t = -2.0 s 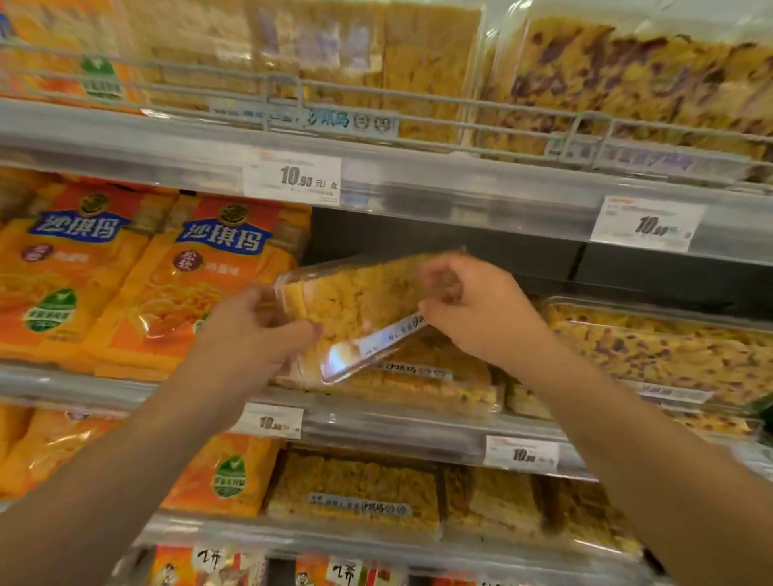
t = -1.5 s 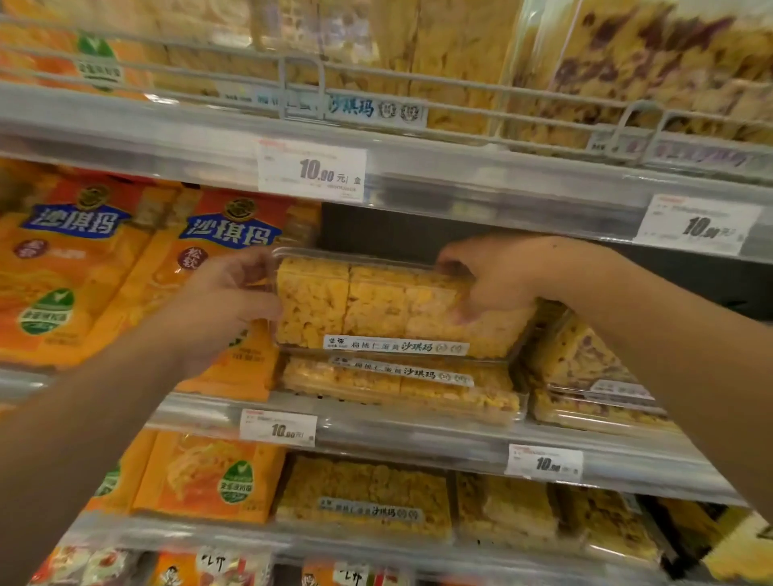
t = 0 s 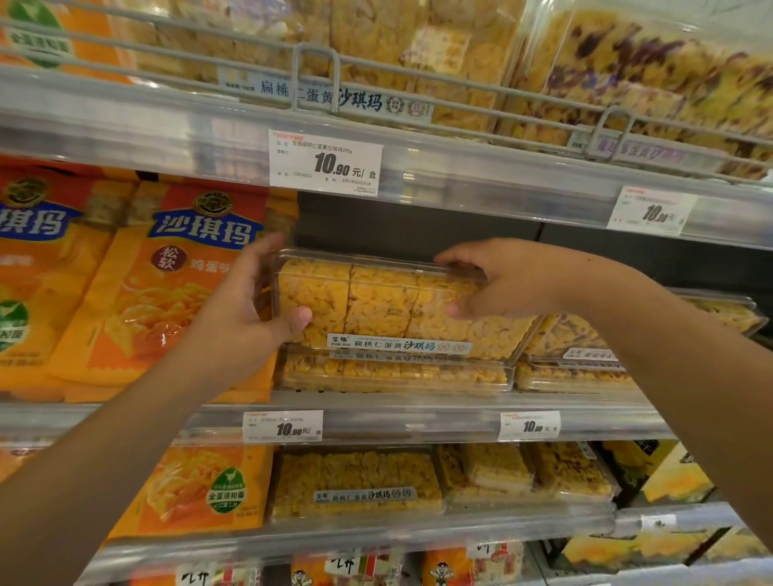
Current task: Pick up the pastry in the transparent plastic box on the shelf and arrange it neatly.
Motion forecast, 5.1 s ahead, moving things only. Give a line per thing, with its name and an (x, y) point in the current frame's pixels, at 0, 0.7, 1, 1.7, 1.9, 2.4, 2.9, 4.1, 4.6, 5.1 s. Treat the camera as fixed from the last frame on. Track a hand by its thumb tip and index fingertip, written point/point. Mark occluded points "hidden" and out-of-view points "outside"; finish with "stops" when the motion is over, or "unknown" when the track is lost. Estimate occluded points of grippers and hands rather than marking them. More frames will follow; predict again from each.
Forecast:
clear box of almond sachima pastry: (498, 466) (498, 466) (498, 466) (498, 466) (496, 457) (490, 471) (409, 487) (366, 457) (366, 463) (367, 464)
left hand: (313, 316)/(289, 230) (371, 467)/(390, 412) (398, 481)/(400, 415) (511, 458)/(486, 474) (503, 461)/(487, 478) (488, 494)/(452, 494) (348, 526)/(331, 501) (278, 472)/(281, 453) (277, 485)/(272, 447) (285, 507)/(274, 473)
right hand: (443, 310)/(430, 252) (537, 437)/(516, 410) (565, 473)/(543, 420) (607, 456)/(587, 422) (605, 455)/(585, 424) (587, 465)/(584, 423) (484, 464)/(497, 429) (435, 482)/(443, 444) (436, 493)/(442, 452) (435, 491)/(440, 454)

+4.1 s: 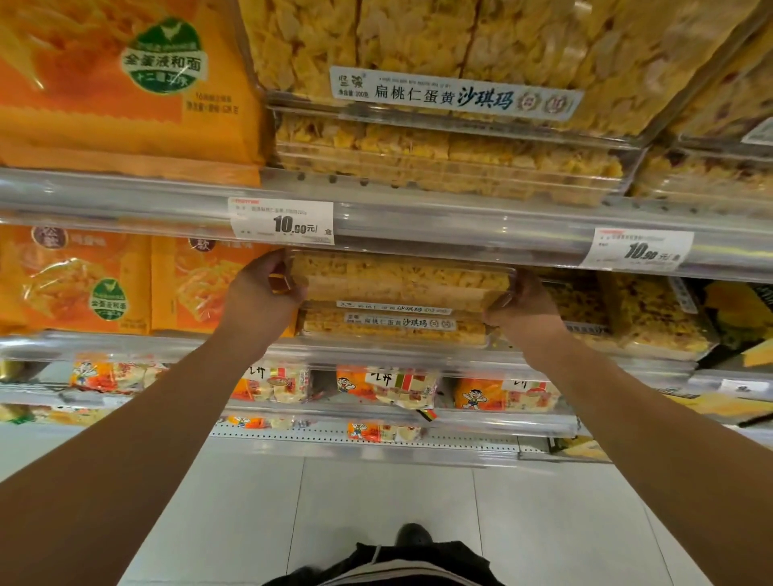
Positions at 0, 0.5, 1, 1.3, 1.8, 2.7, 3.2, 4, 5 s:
clear box of cranberry sachima pastry: (658, 314) (658, 314) (658, 314) (658, 314) (658, 314) (666, 323) (639, 322) (676, 310) (671, 308)
left hand: (302, 288)/(302, 268) (301, 299)/(294, 261) (310, 322)/(298, 289) (304, 329)/(289, 306) (455, 419)/(463, 420) (648, 344)/(607, 356) (573, 333)/(548, 339) (590, 344)/(564, 314) (556, 381)/(558, 334)
right hand: (479, 317)/(495, 279) (479, 328)/(493, 288) (477, 325)/(490, 288) (483, 339)/(492, 301) (630, 385)/(652, 370) (646, 356)/(637, 360) (684, 342)/(685, 333) (717, 295)/(731, 280) (707, 306)/(701, 292)

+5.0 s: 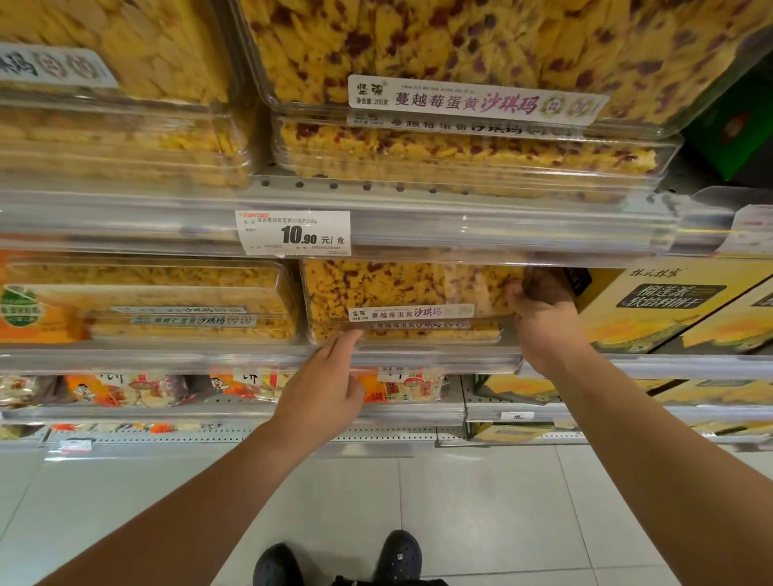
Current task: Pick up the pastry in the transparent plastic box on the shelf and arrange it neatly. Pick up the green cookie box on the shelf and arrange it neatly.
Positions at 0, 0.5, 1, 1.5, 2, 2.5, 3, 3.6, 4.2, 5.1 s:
clear box of cranberry sachima pastry: (413, 292) (417, 289) (408, 289) (405, 291) (410, 293) (409, 294) (392, 299) stops
left hand: (354, 373)/(361, 324) (337, 347)/(333, 312) (335, 349)/(300, 288) (336, 349)/(295, 287) (339, 357)/(298, 294) (338, 358)/(293, 302) (399, 367)/(395, 340) (610, 284)/(682, 198) outside outside
right hand: (509, 288)/(508, 273) (512, 302)/(514, 276) (495, 308)/(506, 274) (492, 309)/(501, 280) (498, 315)/(497, 283) (495, 317)/(499, 283) (515, 334)/(529, 286) outside outside outside

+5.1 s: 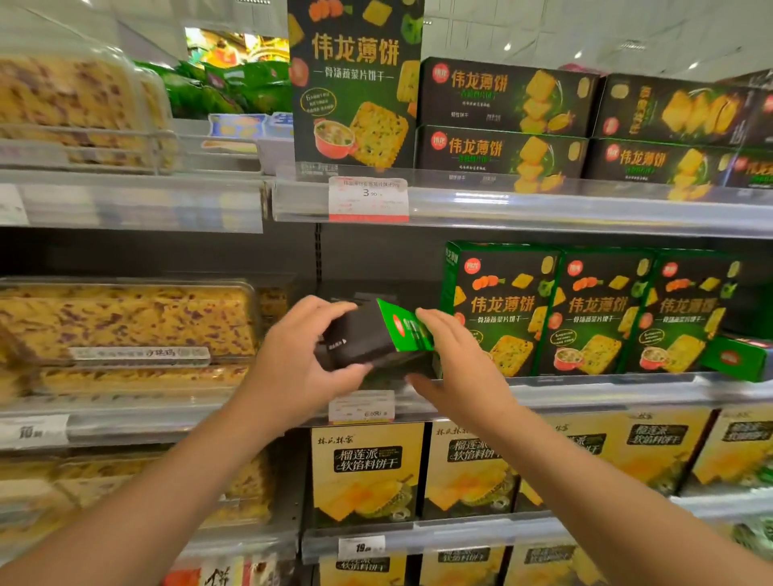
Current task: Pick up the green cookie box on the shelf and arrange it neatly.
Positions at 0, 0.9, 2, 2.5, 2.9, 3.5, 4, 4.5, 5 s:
small black and green cookie box: (377, 335) (463, 132) (518, 31) (507, 46) stops
small black and green cookie box: hidden (354, 331) (464, 168) (480, 170) (489, 149) (536, 97) outside outside outside
left hand: (371, 369)/(363, 309) (375, 363)/(355, 327) (411, 67)/(411, 73) (410, 80)/(414, 87) (415, 64)/(401, 61) (465, 64)/(445, 51) (450, 121)/(448, 117) (429, 156)/(423, 172) (432, 156)/(425, 174)
right hand: (407, 375)/(417, 308) (499, 158)/(501, 61) (553, 26)/outside (523, 37)/(514, 20) outside (534, 87)/(497, 27) outside outside outside

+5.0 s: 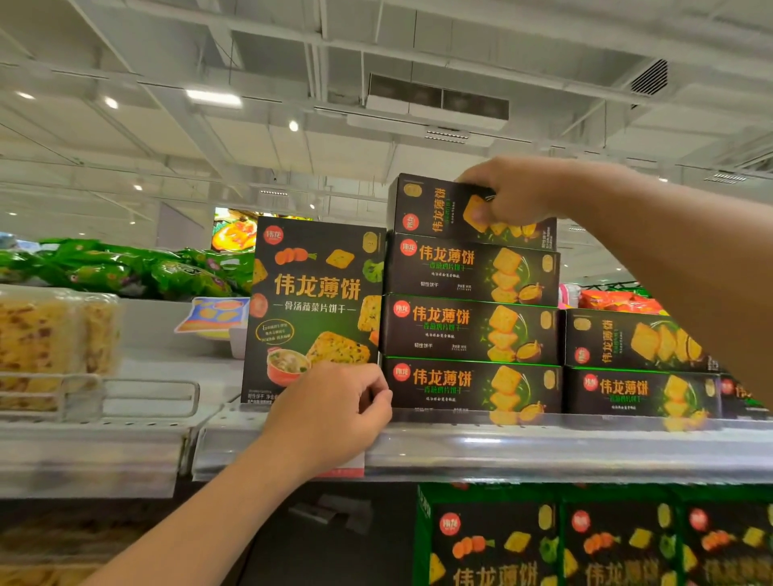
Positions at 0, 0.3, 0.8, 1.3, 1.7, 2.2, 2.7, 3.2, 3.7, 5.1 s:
large green and black cookie box: (315, 309) (315, 309) (296, 311) (265, 308) (227, 261) outside outside outside outside (352, 578)
left hand: (392, 390)/(384, 411) (391, 387)/(383, 412) (287, 338)/(255, 284) (281, 330)/(255, 262) (287, 327)/(240, 244) outside/(256, 518) outside outside outside (392, 425)/(358, 418)
right hand: (469, 213)/(452, 203) (471, 214)/(451, 198) (314, 260)/(301, 215) (269, 262)/(273, 203) (277, 227)/(261, 133) (340, 516)/(310, 307) outside/(307, 512) (328, 551)/(321, 468) (334, 532)/(318, 452) (478, 250)/(471, 222)

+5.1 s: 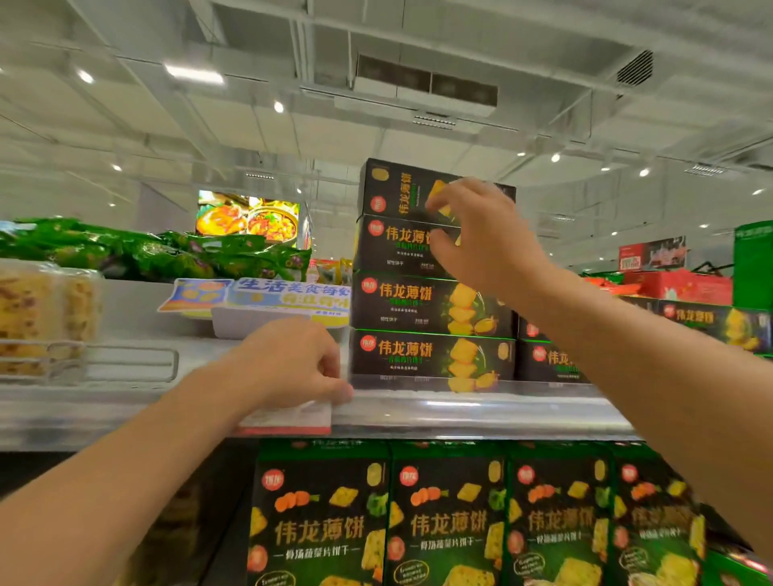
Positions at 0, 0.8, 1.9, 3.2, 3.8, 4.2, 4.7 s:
small black and green cookie box: (417, 248) (417, 248) (417, 248) (424, 248) (226, 233) (223, 284) (224, 289)
small black and green cookie box: (435, 196) (447, 191) (242, 330) (252, 349) (243, 349) stops
left hand: (357, 389)/(326, 384) (351, 388)/(326, 388) (172, 318)/(171, 263) (323, 349)/(319, 319) (192, 334)/(138, 362) (186, 337)/(139, 372) (184, 338)/(173, 292)
right hand: (436, 231)/(431, 205) (396, 217)/(420, 160) (186, 337)/(207, 290) (385, 262)/(393, 220) (201, 241)/(199, 189) (195, 296)/(207, 252) (228, 301)/(232, 246)

